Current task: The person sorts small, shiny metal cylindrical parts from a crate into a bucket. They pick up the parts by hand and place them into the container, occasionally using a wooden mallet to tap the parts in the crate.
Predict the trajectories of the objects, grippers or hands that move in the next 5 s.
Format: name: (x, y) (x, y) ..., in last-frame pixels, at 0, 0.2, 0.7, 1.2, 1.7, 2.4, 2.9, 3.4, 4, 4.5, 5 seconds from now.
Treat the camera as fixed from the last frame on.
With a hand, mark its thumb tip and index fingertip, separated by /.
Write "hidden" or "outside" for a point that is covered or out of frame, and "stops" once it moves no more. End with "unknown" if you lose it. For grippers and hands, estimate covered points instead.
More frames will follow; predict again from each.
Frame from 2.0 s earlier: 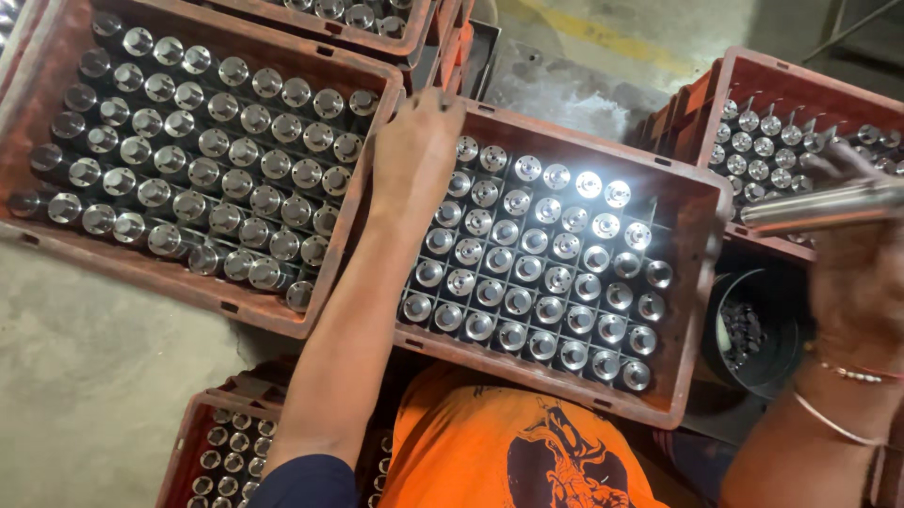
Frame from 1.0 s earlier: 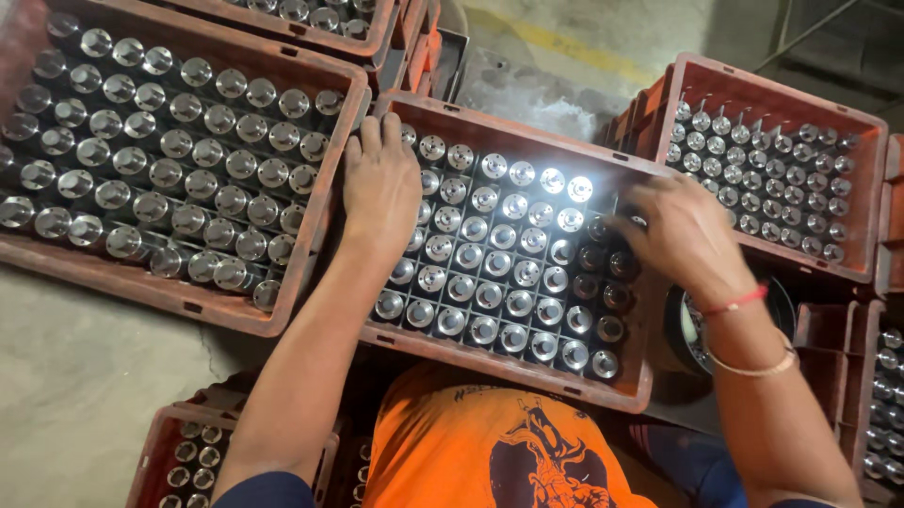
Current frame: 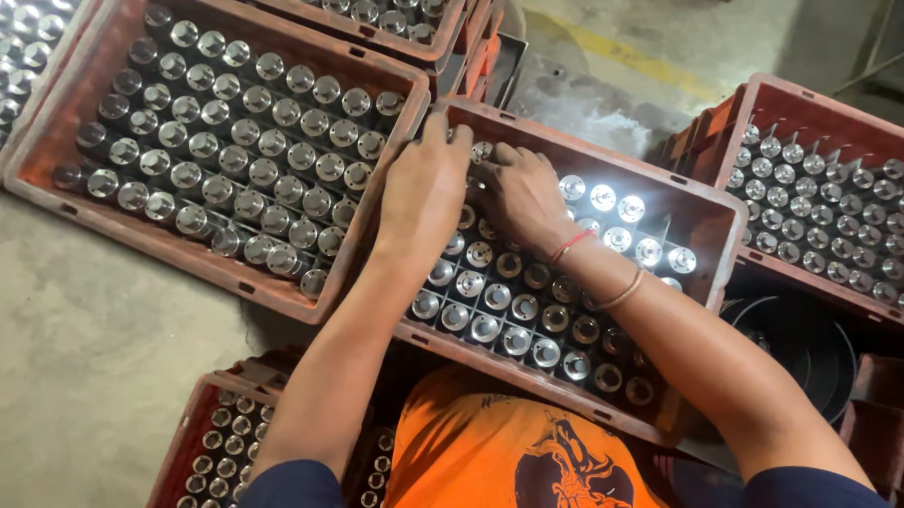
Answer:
shiny metal cylinder: (477, 183) (479, 180) (508, 158) hidden hidden hidden hidden hidden hidden hidden hidden
shiny metal cylinder: hidden hidden hidden (450, 164) (433, 159) (442, 163) stops
shiny metal cylinder: hidden hidden hidden hidden (470, 197) (529, 186) (473, 183) hidden hidden hidden hidden
shiny metal cylinder: hidden hidden hidden hidden hidden hidden hidden hidden (531, 227) (573, 212) (534, 217)
left hand: (446, 163)/(452, 148) (447, 164)/(454, 154) (447, 177)/(450, 162) (436, 196)/(430, 170) (412, 158)/(407, 128) (441, 194)/(450, 176) (428, 215)/(429, 193) (429, 224)/(431, 208) (433, 220)/(433, 215) (451, 188)/(450, 174) (433, 232)/(440, 208)
right hand: (461, 185)/(464, 166) (472, 177)/(475, 165) (498, 155)/(505, 142) (483, 194)/(473, 178) (456, 224)/(463, 199) (511, 132)/(500, 155) (473, 225)/(479, 204) (539, 225)/(535, 207) (529, 240)/(532, 224) (554, 191)/(553, 184) (529, 244)/(528, 220)

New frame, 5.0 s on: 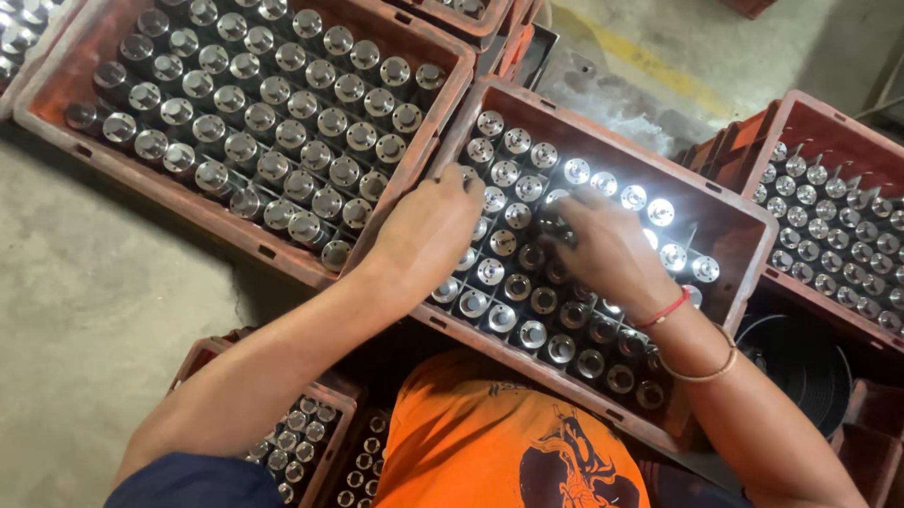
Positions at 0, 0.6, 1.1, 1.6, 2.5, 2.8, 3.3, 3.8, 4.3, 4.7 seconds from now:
shiny metal cylinder: (557, 212) (544, 227) (544, 227) (544, 227) hidden hidden hidden hidden hidden hidden
shiny metal cylinder: hidden (576, 237) (662, 209) (576, 235) hidden hidden hidden hidden hidden hidden
shiny metal cylinder: hidden hidden hidden hidden (556, 268) (595, 266) (606, 265) hidden hidden hidden
shiny metal cylinder: hidden hidden hidden hidden hidden hidden hidden hidden (626, 269) (783, 262)
left hand: (452, 216)/(462, 193) (455, 218)/(460, 211) (470, 222)/(466, 205) (503, 215)/(490, 173) (518, 255)/(529, 248) (512, 236)/(535, 219) (504, 255)/(528, 248) (524, 241)/(532, 214) (529, 264)/(533, 223) (581, 289)/(593, 282)
right hand: (548, 238)/(550, 214) (575, 254)/(573, 233) (631, 197)/(625, 187) (567, 249)/(570, 224) (561, 281)/(567, 276) (589, 271)/(590, 250) (592, 283)/(611, 245) (586, 275)/(595, 253) (616, 278)/(618, 261) (784, 263)/(755, 239)

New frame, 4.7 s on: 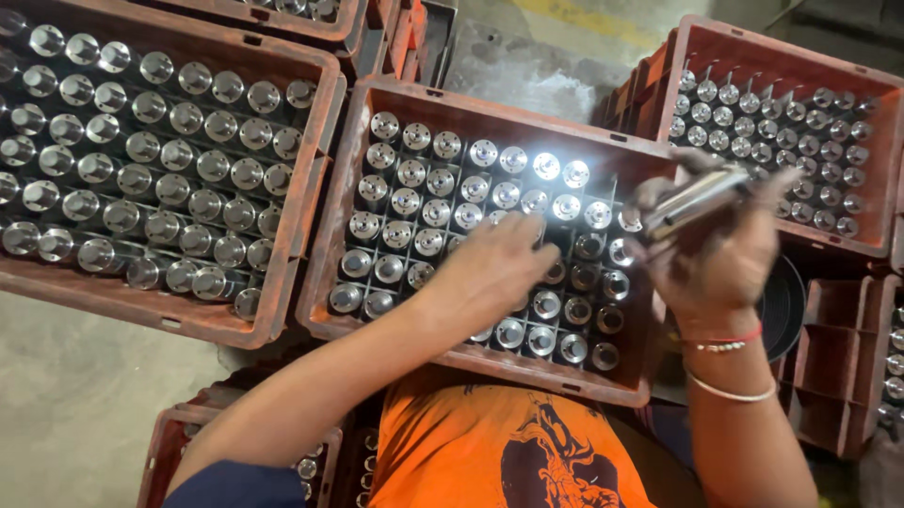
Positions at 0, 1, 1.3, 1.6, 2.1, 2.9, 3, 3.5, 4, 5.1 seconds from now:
shiny metal cylinder: (695, 200) (552, 233) hidden hidden hidden hidden hidden hidden hidden hidden
shiny metal cylinder: hidden hidden hidden hidden (607, 247) (652, 279) (637, 252) (631, 250) (611, 243) (620, 247)
left hand: (525, 268)/(534, 258) (494, 212)/(519, 221) (531, 272)/(496, 228) (530, 277)/(537, 251) (580, 282)/(579, 246) (599, 176)/(593, 151) (604, 209)/(585, 164) (593, 247)/(630, 220) (567, 257)/(594, 268) (584, 281)/(598, 273)
right hand: (695, 202)/(667, 182) (563, 258)/(546, 212) (539, 258)/(536, 226) (569, 240)/(565, 213) (613, 261)/(620, 245) (631, 278)/(631, 246) (632, 276)/(631, 235) (647, 283)/(639, 247) (615, 291)/(610, 270) (645, 296)/(629, 276)

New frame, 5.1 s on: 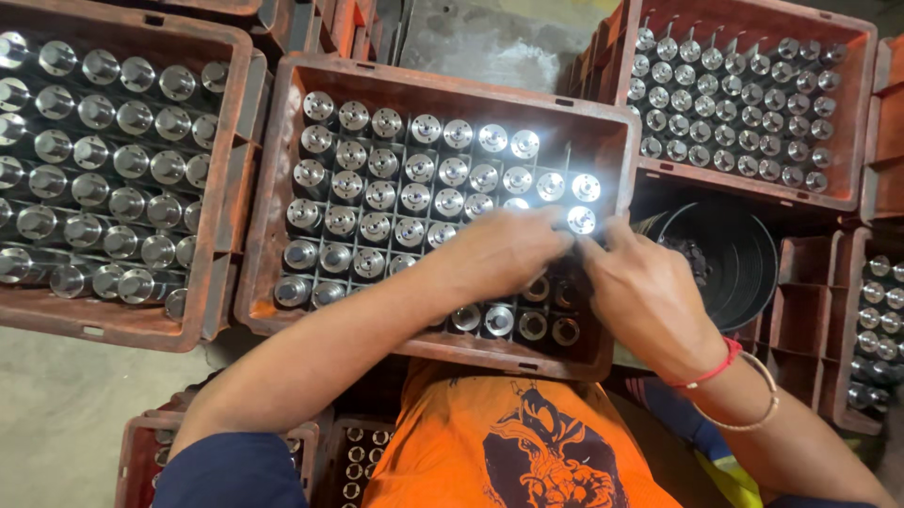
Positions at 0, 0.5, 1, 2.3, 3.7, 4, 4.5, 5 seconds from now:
shiny metal cylinder: hidden hidden hidden hidden (598, 330) (566, 326) hidden hidden
shiny metal cylinder: hidden hidden hidden hidden hidden hidden (507, 314) (651, 329)
left hand: (548, 257)/(560, 248) (539, 282)/(541, 278) (531, 285)/(527, 241) (526, 320)/(529, 317) (500, 284)/(509, 279) (513, 283)/(516, 268) (512, 270)/(498, 204) (518, 300)/(529, 286)
right hand: (607, 269)/(590, 249) (586, 297)/(596, 260) (567, 308)/(572, 280) (579, 323)/(578, 309) (592, 351)/(596, 327) (561, 341)/(583, 326) (508, 325)/(501, 307) (638, 328)/(615, 293)

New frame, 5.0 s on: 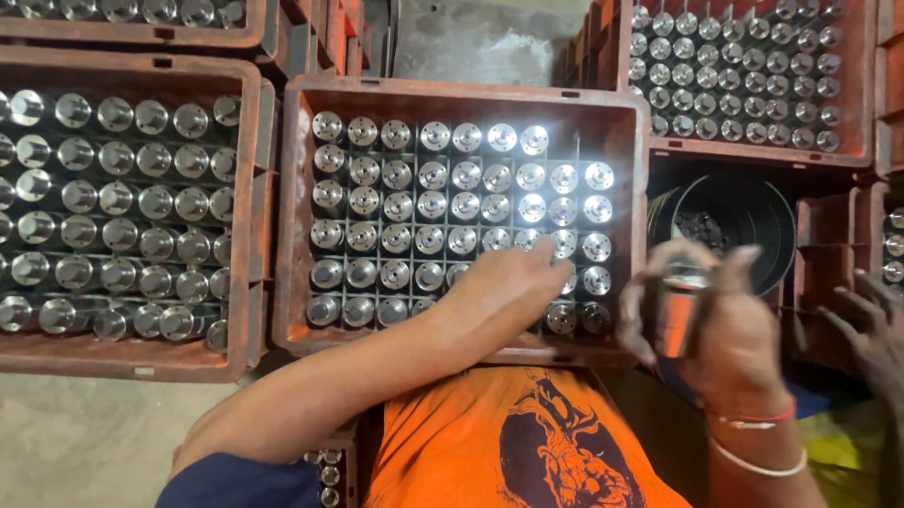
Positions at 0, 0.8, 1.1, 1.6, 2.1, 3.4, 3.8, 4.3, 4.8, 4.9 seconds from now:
shiny metal cylinder: (681, 310) (506, 306) hidden hidden hidden hidden hidden hidden hidden hidden
shiny metal cylinder: hidden hidden hidden (615, 294) (503, 312) hidden hidden hidden hidden hidden
shiny metal cylinder: hidden hidden hidden hidden hidden (476, 278) (467, 243) (446, 274) hidden hidden
left hand: (542, 293)/(552, 278) (499, 271)/(506, 246) (496, 215)/(490, 215) (513, 287)/(519, 270) (465, 274)/(476, 264) (439, 271)/(440, 259) (426, 256)/(407, 203) (381, 274)/(375, 261) (369, 260)/(380, 226) (327, 240)/(340, 211)
right hand: (668, 311)/(641, 278) (509, 326)/(509, 303) (497, 326)/(495, 306) (651, 232)/(583, 250) (508, 333)/(517, 312) (476, 299)/(484, 259) (462, 268)/(449, 249) (454, 293)/(455, 257) (399, 236)/(390, 218) (403, 217)/(409, 238)

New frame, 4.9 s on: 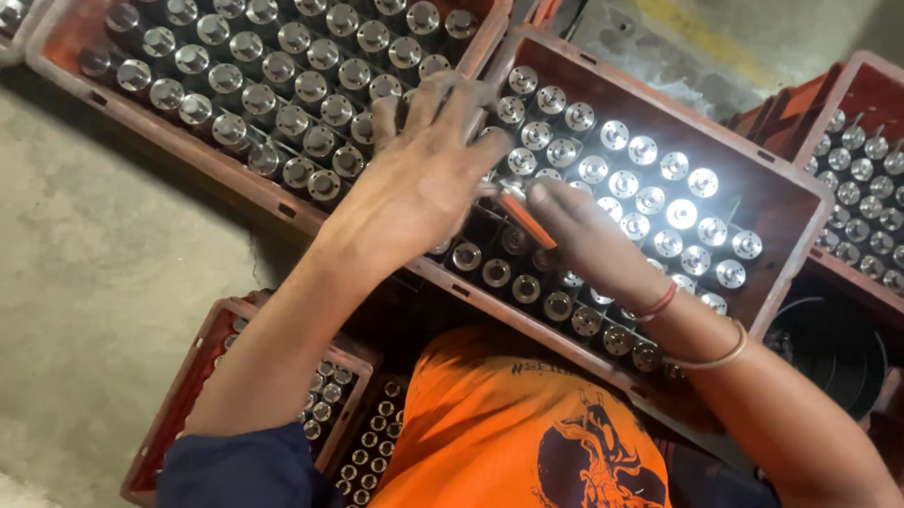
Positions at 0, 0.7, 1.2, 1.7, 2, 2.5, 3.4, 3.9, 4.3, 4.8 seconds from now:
shiny metal cylinder: (523, 214) (509, 185) hidden hidden hidden hidden hidden hidden hidden hidden
shiny metal cylinder: hidden hidden hidden hidden hidden hidden (513, 244) (549, 258) (509, 269) hidden
left hand: (469, 179)/(493, 159) (451, 199)/(450, 197) (449, 199)/(448, 178) (417, 233)/(414, 233) (402, 232)/(412, 243) (455, 220)/(439, 150) (462, 251)/(456, 251) (518, 182)/(526, 190) (474, 269)/(466, 245) (513, 279)/(526, 273)
right hand: (531, 194)/(519, 216) (490, 214)/(505, 171) (503, 184)/(503, 182) (486, 211)/(496, 196) (488, 193)/(488, 192) (438, 244)/(445, 223) (532, 275)/(507, 260) (557, 220)/(532, 207) (494, 302)/(512, 274) (576, 324)/(577, 302)

